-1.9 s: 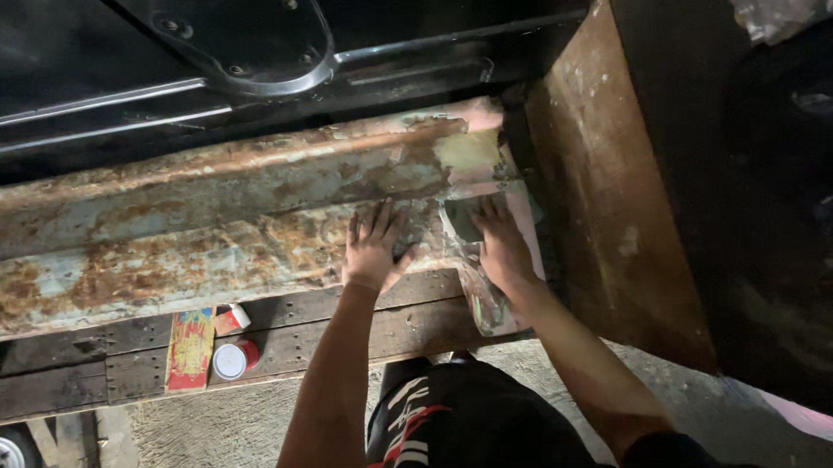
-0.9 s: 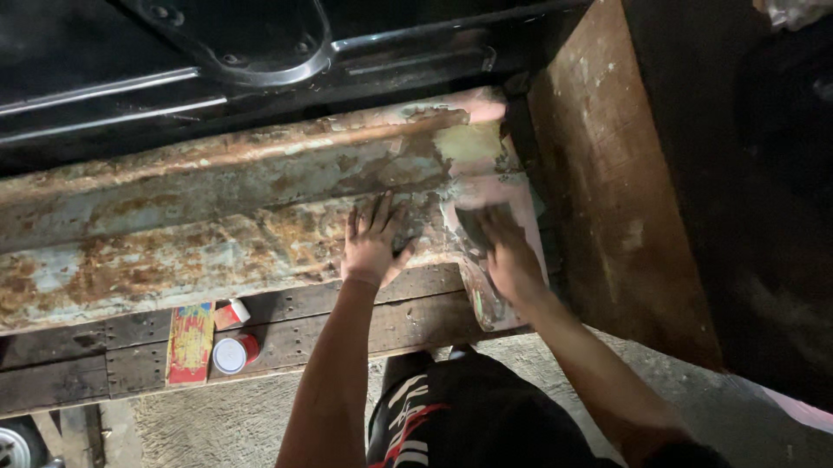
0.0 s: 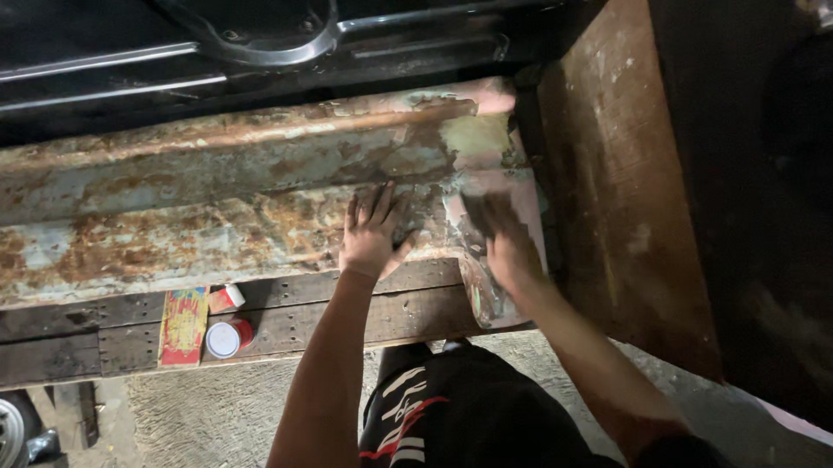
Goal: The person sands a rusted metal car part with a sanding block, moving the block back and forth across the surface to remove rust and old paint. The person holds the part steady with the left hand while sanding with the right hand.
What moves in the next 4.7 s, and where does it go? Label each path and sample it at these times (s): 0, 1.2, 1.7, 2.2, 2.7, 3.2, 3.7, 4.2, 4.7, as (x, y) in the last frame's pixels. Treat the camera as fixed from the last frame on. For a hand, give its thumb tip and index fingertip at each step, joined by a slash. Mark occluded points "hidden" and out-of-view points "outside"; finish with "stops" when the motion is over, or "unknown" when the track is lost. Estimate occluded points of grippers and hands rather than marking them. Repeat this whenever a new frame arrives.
green-gray sandpaper sheet: (482, 214) (481, 201) (479, 208) (475, 216) (481, 228) (489, 251) (489, 252) (491, 259) (502, 257)
right hand: (487, 239)/(486, 203) (496, 239)/(487, 205) (493, 250)/(490, 210) (489, 245)/(486, 199) (488, 254)/(486, 207) (500, 277)/(496, 226) (495, 273)/(493, 229) (504, 287)/(495, 240) (506, 281)/(503, 243)

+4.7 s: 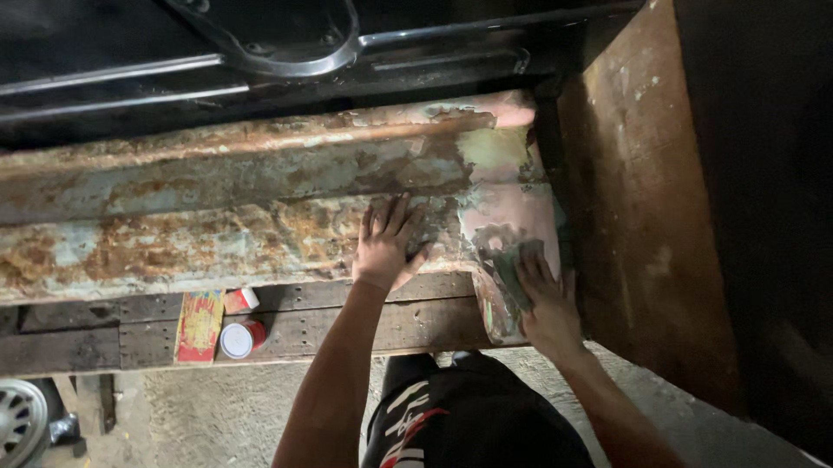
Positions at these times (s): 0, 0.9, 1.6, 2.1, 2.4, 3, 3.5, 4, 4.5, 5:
green-gray sandpaper sheet: (518, 273) (510, 256) (501, 251) (502, 245) (510, 278) (511, 272) (510, 279) (503, 269) stops
right hand: (521, 298)/(520, 259) (515, 284)/(516, 242) (502, 285)/(506, 239) (505, 278)/(509, 231) (519, 309)/(514, 261) (513, 299)/(511, 258) (513, 308)/(511, 258) (508, 303)/(509, 254) (512, 302)/(510, 254) (514, 299)/(510, 255)

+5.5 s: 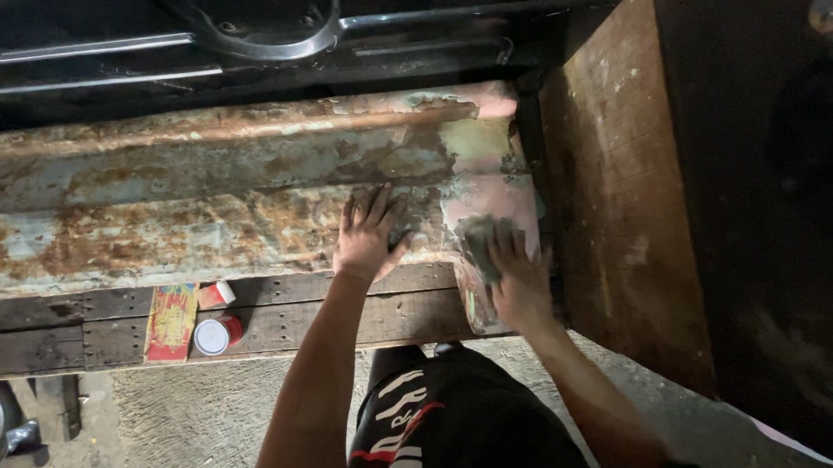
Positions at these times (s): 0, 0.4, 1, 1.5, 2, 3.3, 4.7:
green-gray sandpaper sheet: (487, 248) (494, 272) (484, 240) (486, 231) (483, 227) (491, 269) (496, 270)
right hand: (495, 282)/(492, 234) (502, 298)/(499, 249) (492, 277)/(492, 230) (489, 263)/(491, 219) (489, 259)/(489, 215) (498, 298)/(491, 250) (506, 304)/(499, 250)

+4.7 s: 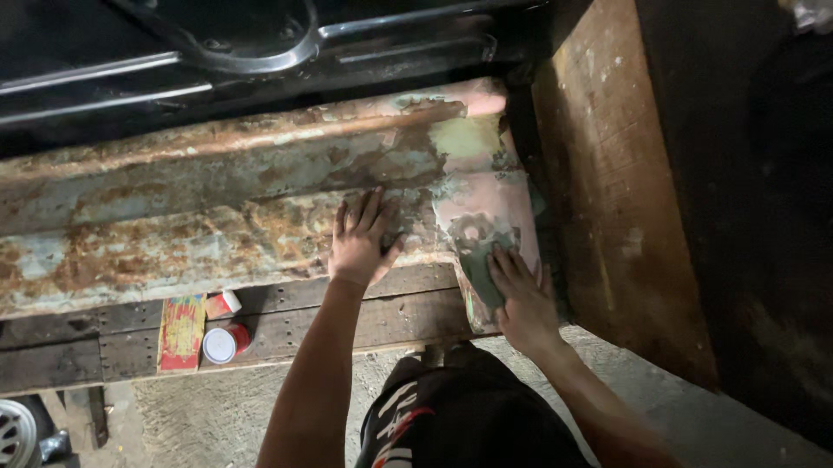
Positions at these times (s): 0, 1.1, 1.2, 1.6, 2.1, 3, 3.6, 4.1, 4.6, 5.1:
green-gray sandpaper sheet: (485, 272) (452, 249) (435, 216) (459, 243) (479, 248) (485, 251) (606, 227) (565, 249) (568, 242) (440, 274)
left hand: (403, 242)/(391, 202) (398, 240)/(387, 200) (398, 242)/(388, 201) (400, 240)/(390, 196) (402, 240)/(390, 201) (401, 232)/(390, 193) (392, 207)/(380, 162) (401, 233)/(390, 191) (397, 228)/(389, 191) (394, 232)/(384, 193)
right hand: (497, 305)/(488, 252) (448, 272)/(442, 232) (441, 256)/(437, 218) (451, 282)/(448, 232) (484, 279)/(491, 233) (500, 282)/(489, 236) (589, 242)/(596, 238) (553, 266)/(559, 258) (553, 260)/(555, 258) (474, 271)/(455, 235)

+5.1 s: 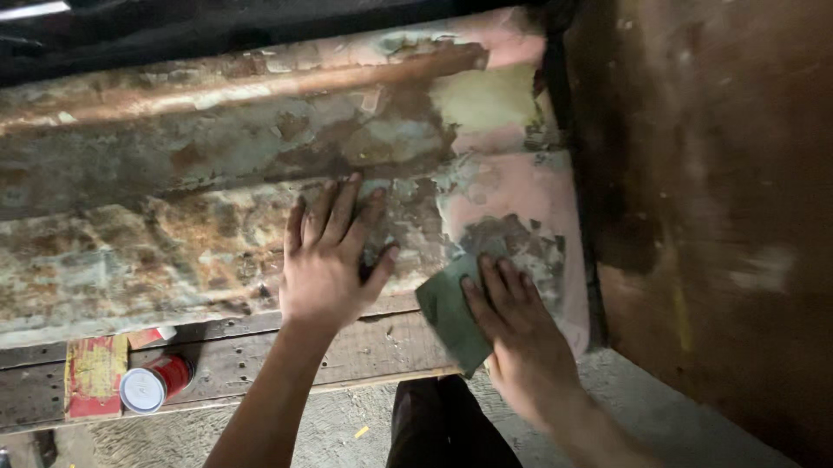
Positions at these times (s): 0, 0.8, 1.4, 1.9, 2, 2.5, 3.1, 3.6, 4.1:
green-gray sandpaper sheet: (462, 309) (505, 345) (546, 216) (534, 201) (461, 285) (521, 253) (522, 330) (524, 358) (524, 313)
right hand: (511, 304)/(485, 254) (541, 333)/(496, 276) (543, 265)/(526, 227) (528, 247)/(535, 177) (518, 310)/(500, 244) (539, 300)/(543, 256) (555, 353)/(522, 301) (547, 383)/(523, 334) (531, 342)/(527, 283)

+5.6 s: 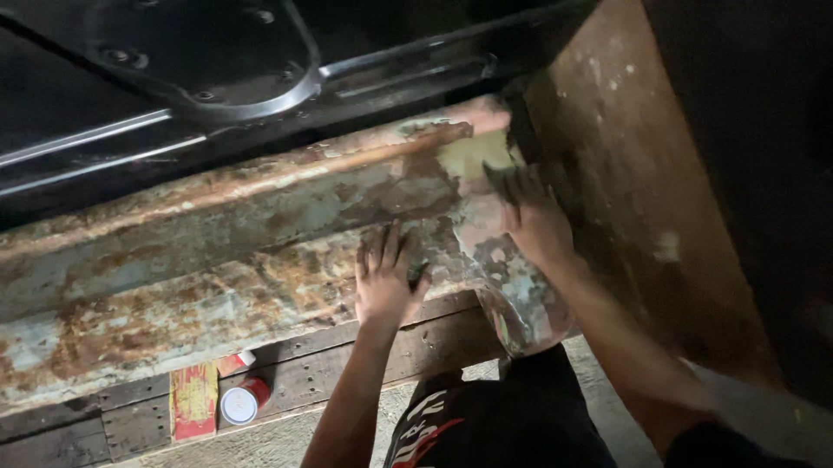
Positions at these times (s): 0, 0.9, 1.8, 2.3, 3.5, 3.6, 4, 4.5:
green-gray sandpaper sheet: (510, 182) (493, 198) (487, 243) (485, 301) (497, 268) (498, 285) (504, 258) (509, 257)
right hand: (502, 214)/(499, 181) (500, 227)/(493, 193) (504, 277)/(485, 241) (492, 308)/(490, 266) (507, 301)/(510, 252) (502, 302)/(504, 260) (513, 286)/(518, 245) (514, 292)/(518, 248)

